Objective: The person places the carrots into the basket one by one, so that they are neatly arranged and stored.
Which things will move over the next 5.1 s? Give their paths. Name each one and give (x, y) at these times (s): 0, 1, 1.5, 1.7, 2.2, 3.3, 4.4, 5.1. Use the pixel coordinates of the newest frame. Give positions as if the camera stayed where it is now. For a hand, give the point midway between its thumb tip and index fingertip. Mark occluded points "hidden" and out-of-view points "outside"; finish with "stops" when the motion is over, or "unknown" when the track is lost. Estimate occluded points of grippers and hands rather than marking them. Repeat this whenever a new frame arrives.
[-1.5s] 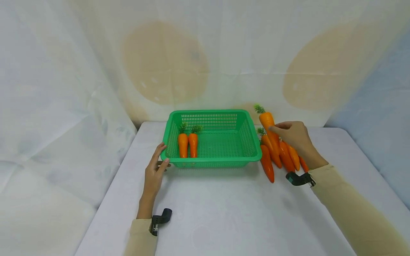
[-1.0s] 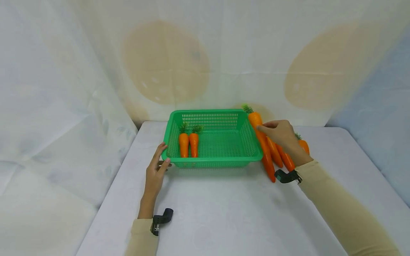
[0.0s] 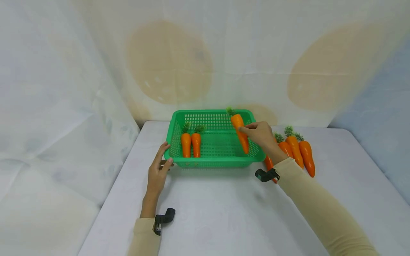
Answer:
orange toy carrot: (241, 132) (220, 137) (213, 139) (211, 141) (210, 143) stops
right hand: (242, 128) (222, 134) (216, 138) (215, 141) (214, 142) (220, 131) (274, 135) (305, 143)

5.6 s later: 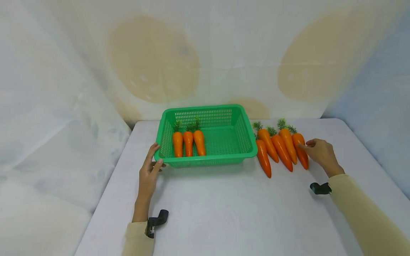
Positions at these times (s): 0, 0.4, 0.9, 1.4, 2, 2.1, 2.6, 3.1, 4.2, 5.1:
orange toy carrot: (301, 150) (303, 148) (306, 146) (306, 143) (297, 135) (293, 133) (275, 127) (260, 125) (233, 128) (214, 137)
right hand: (304, 146) (305, 146) (309, 142) (309, 138) (299, 129) (296, 127) (276, 122) (262, 121) (236, 124) (217, 134)

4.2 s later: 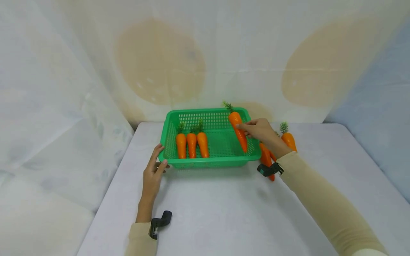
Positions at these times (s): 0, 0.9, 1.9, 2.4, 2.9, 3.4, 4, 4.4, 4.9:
orange toy carrot: (239, 130) (220, 138) (212, 143) stops
right hand: (240, 127) (221, 136) (215, 145) (217, 144) (231, 131) (256, 129) (281, 134) (293, 138) (298, 142)

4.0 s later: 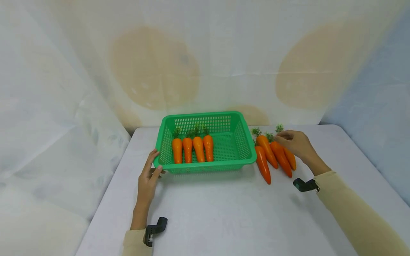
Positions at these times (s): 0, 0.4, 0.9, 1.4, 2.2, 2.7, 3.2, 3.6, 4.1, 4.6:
orange toy carrot: (290, 156) (290, 156) (290, 156) (290, 156) (291, 150) (296, 148) (295, 145) (293, 143) (288, 139) (280, 136)
right hand: (276, 137) (288, 140) (293, 144) (291, 148) (294, 150) (299, 146) (298, 142) (297, 140) (290, 136) (283, 134)

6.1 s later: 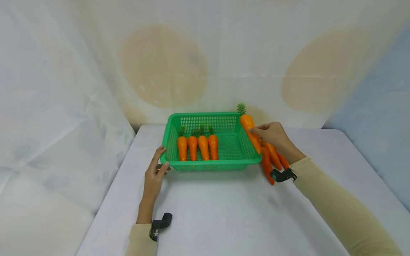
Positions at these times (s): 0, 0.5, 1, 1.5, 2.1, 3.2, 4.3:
orange toy carrot: (250, 132) (239, 133) (230, 136) (226, 141) (225, 144) stops
right hand: (253, 131) (240, 132) (232, 135) (228, 143) (228, 146) (236, 134) (283, 142)

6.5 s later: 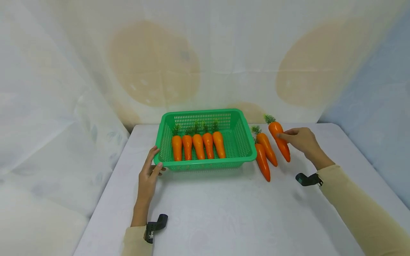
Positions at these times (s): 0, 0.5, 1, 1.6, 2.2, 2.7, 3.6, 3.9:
orange toy carrot: (280, 140) (264, 132) (249, 130) (241, 131) (228, 144) stops
right hand: (281, 135) (267, 127) (252, 125) (243, 128) (247, 126) (262, 130) (274, 143) (273, 145)

